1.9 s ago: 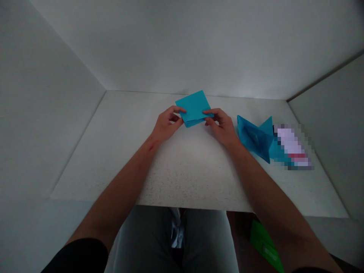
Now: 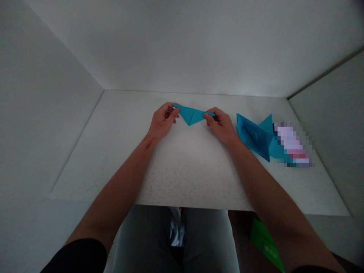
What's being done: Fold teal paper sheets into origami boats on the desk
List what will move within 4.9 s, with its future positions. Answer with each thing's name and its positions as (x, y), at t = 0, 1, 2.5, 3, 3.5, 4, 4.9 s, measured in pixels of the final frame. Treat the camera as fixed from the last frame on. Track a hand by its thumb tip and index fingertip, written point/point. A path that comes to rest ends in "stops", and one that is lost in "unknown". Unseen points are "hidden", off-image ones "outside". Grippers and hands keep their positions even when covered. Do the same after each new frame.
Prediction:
left hand: (181, 109)/(179, 111) (177, 104)/(178, 106) (187, 121)/(187, 108) (184, 111)/(179, 115) (183, 113)/(178, 119) stops
right hand: (204, 114)/(205, 118) (204, 113)/(199, 112) (200, 118)/(199, 117) (199, 119)/(202, 123) stops

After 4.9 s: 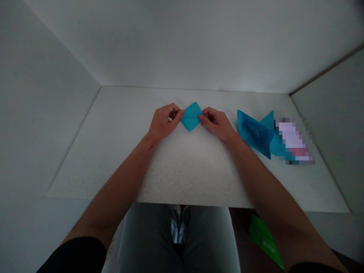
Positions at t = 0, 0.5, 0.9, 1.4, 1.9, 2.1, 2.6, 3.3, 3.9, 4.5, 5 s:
left hand: (184, 112)/(179, 117) (184, 113)/(179, 118) (183, 113)/(179, 118) (184, 114)/(180, 118) (184, 114)/(180, 118) (184, 113)/(180, 119) (185, 114)/(180, 119) (186, 114)/(180, 119) (185, 112)/(180, 117) (183, 109)/(178, 116) (193, 131)/(192, 104)

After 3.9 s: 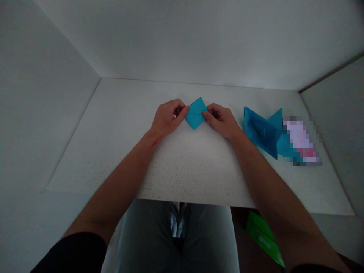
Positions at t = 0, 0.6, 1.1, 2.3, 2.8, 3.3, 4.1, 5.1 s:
teal origami paper boat: (197, 113) (195, 111) (197, 112) (198, 118) (198, 100) (199, 107) (215, 99) (255, 142)
left hand: (189, 108)/(183, 113) (187, 104)/(181, 111) (197, 127)/(196, 99) (193, 107)/(188, 114) (184, 97)/(179, 91) (186, 98)/(183, 103) (164, 89)/(176, 93) (171, 90)/(178, 101)
right hand: (202, 113)/(205, 117) (205, 110)/(208, 116) (206, 110)/(210, 115) (205, 111)/(208, 118) (217, 100)/(215, 104) (207, 108)/(207, 117) (228, 122)/(223, 122) (276, 173)/(290, 162)

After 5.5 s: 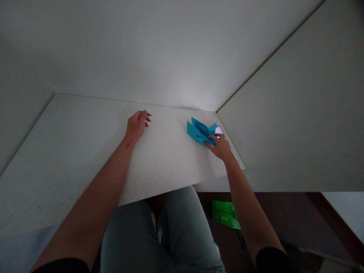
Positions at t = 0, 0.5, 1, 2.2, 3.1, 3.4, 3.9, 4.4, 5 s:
teal origami paper boat: (198, 136) (195, 126) (148, 104) (156, 116) (156, 116) (154, 115) (153, 120) stops
left hand: (146, 109)/(150, 117) (147, 110)/(151, 117) (154, 114)/(150, 116) (157, 122)/(156, 113) (153, 125)/(154, 113) (147, 116)/(143, 104) (147, 119)/(150, 113) (143, 120)/(148, 108) (153, 123)/(151, 110)
right hand: (205, 143)/(207, 138) (205, 133)/(205, 133) (153, 124)/(154, 125) (159, 115)/(157, 121) (165, 111)/(165, 116) (162, 115)/(164, 120) (162, 120)/(163, 124) (162, 119)/(163, 124) (151, 124)/(159, 122)

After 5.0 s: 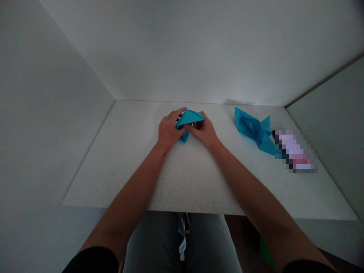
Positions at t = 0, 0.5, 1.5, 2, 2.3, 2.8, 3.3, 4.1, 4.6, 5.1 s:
teal origami paper boat: (189, 120) (188, 121) (182, 125) (184, 123) (184, 123) (186, 123) (185, 123) (193, 112) (197, 112) (190, 106)
left hand: (187, 124)/(186, 109) (183, 124)/(186, 111) (175, 115)/(178, 113) (178, 115)/(178, 105) (182, 117)/(182, 110) (180, 114)/(179, 105) (180, 113)/(177, 109) (182, 115)/(186, 115) (188, 116)/(191, 111) (184, 118)/(184, 112)
right hand: (185, 126)/(195, 124) (191, 123)/(197, 126) (188, 129)/(190, 132) (191, 125)/(195, 128) (190, 126)/(195, 127) (189, 124)/(194, 129) (190, 124)/(198, 129) (196, 117)/(200, 116) (185, 124)/(188, 124) (189, 121)/(192, 124)

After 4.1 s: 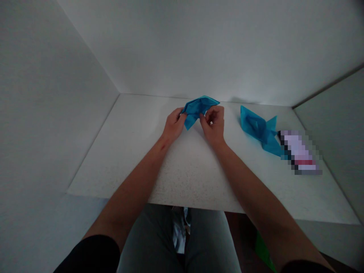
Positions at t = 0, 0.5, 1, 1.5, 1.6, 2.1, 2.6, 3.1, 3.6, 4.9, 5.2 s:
teal origami paper boat: (197, 108) (202, 109) (195, 103) (192, 112) (188, 114) (187, 120) (182, 113) (186, 122) (188, 124) (187, 129) (185, 135)
left hand: (187, 111)/(190, 111) (193, 112)/(196, 108) (188, 114)/(188, 108) (181, 103)/(180, 99) (177, 100)/(181, 101) (178, 100)/(195, 110) (162, 95)/(177, 99) (178, 104)/(182, 99) (179, 103)/(185, 102) (178, 102)/(187, 103) (176, 98)/(186, 104)
right hand: (201, 114)/(204, 112) (190, 121)/(192, 121) (194, 117)/(196, 120) (191, 122)/(191, 124) (191, 123)/(190, 123) (188, 134)/(185, 133) (206, 119)/(204, 119) (195, 121)/(193, 116) (200, 116)/(197, 113) (195, 126)/(195, 124) (190, 139)/(195, 140)

